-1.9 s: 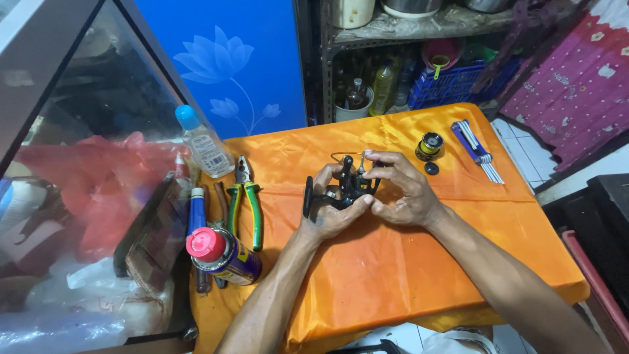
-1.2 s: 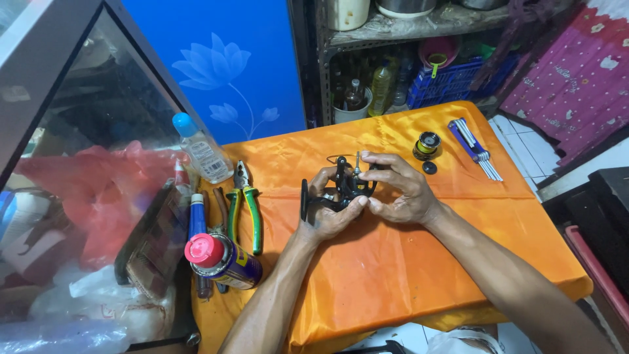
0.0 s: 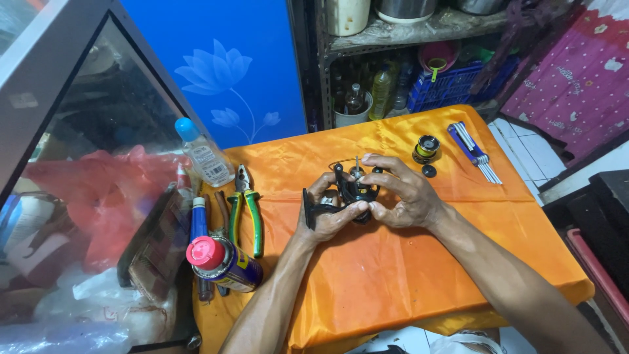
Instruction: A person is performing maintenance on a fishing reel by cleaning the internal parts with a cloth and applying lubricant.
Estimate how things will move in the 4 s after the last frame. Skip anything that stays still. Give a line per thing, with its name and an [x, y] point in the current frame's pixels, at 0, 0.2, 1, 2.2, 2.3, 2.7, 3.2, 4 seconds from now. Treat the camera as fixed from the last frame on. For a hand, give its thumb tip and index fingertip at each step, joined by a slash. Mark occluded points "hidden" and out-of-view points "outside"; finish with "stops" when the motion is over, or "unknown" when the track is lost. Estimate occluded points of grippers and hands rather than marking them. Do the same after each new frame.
right hand: [365, 204]/[358, 181] [366, 204]/[360, 181] [364, 203]/[363, 177] [365, 205]/[372, 175] [365, 205]/[374, 181] [370, 229]/[376, 216] [374, 227]/[379, 212] [379, 231]/[378, 216]

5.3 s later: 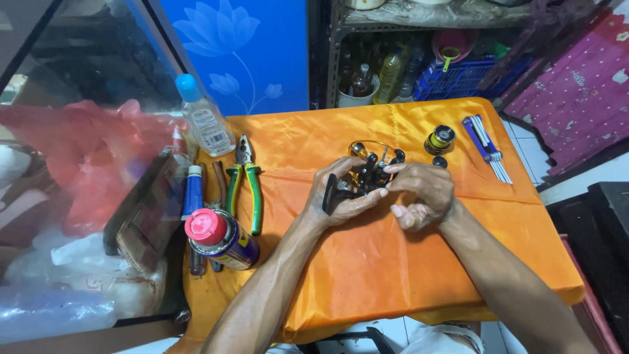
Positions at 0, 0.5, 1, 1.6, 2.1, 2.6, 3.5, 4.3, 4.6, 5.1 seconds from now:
black and gold spinning fishing reel: [367, 179] [366, 179] [359, 169] [357, 177] [359, 172] [350, 170] [364, 169] [364, 173] [367, 173] [363, 169]
left hand: [384, 189]/[369, 164] [382, 189]/[369, 166] [372, 174]/[350, 148] [361, 174]/[347, 146] [366, 185]/[357, 150] [373, 181]/[349, 150] [380, 178]/[353, 153] [378, 183]/[362, 157] [384, 179]/[365, 160] [378, 177]/[353, 154]
right hand: [391, 210]/[388, 191] [398, 201]/[392, 183] [393, 175]/[404, 142] [365, 203]/[383, 136] [368, 202]/[391, 157] [369, 203]/[402, 151] [373, 248]/[380, 214] [374, 245]/[377, 209] stops

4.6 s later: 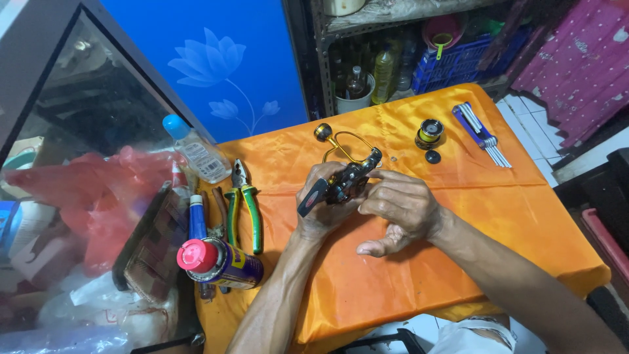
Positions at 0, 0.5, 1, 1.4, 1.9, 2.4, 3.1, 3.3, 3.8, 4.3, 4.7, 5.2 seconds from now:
black and gold spinning fishing reel: [347, 182] [344, 179] [330, 173] [326, 170] [323, 168] [331, 174] [336, 178] [336, 178] [338, 178] [338, 178] [343, 180] [344, 183]
left hand: [368, 184]/[345, 169] [364, 183]/[334, 165] [354, 177]/[325, 156] [349, 172]/[321, 151] [343, 170]/[316, 152] [350, 183]/[327, 157] [362, 189]/[339, 161] [361, 188]/[338, 161] [361, 187]/[343, 155] [359, 189]/[340, 155] [363, 190]/[344, 160] [364, 191]/[345, 162]
right hand: [357, 251]/[359, 212] [361, 252]/[361, 213] [426, 187]/[392, 175] [427, 148]/[406, 146] [390, 147]/[411, 120] [351, 194]/[357, 157] [351, 203]/[354, 167] [352, 201]/[355, 164] [353, 199]/[353, 164] [351, 192]/[354, 161] [362, 214]/[389, 170] [357, 215]/[395, 157]

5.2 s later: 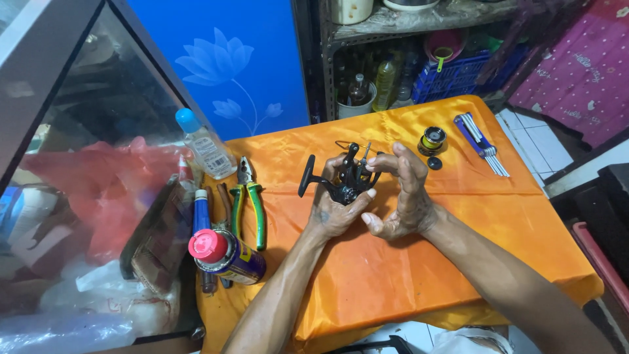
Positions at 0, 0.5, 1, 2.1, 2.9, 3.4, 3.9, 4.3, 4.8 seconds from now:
right hand: [363, 215]/[403, 158] [366, 214]/[409, 155] [365, 214]/[408, 151] [370, 213]/[412, 147] [370, 213]/[407, 149] [368, 194]/[364, 168] [369, 189]/[362, 168] stops

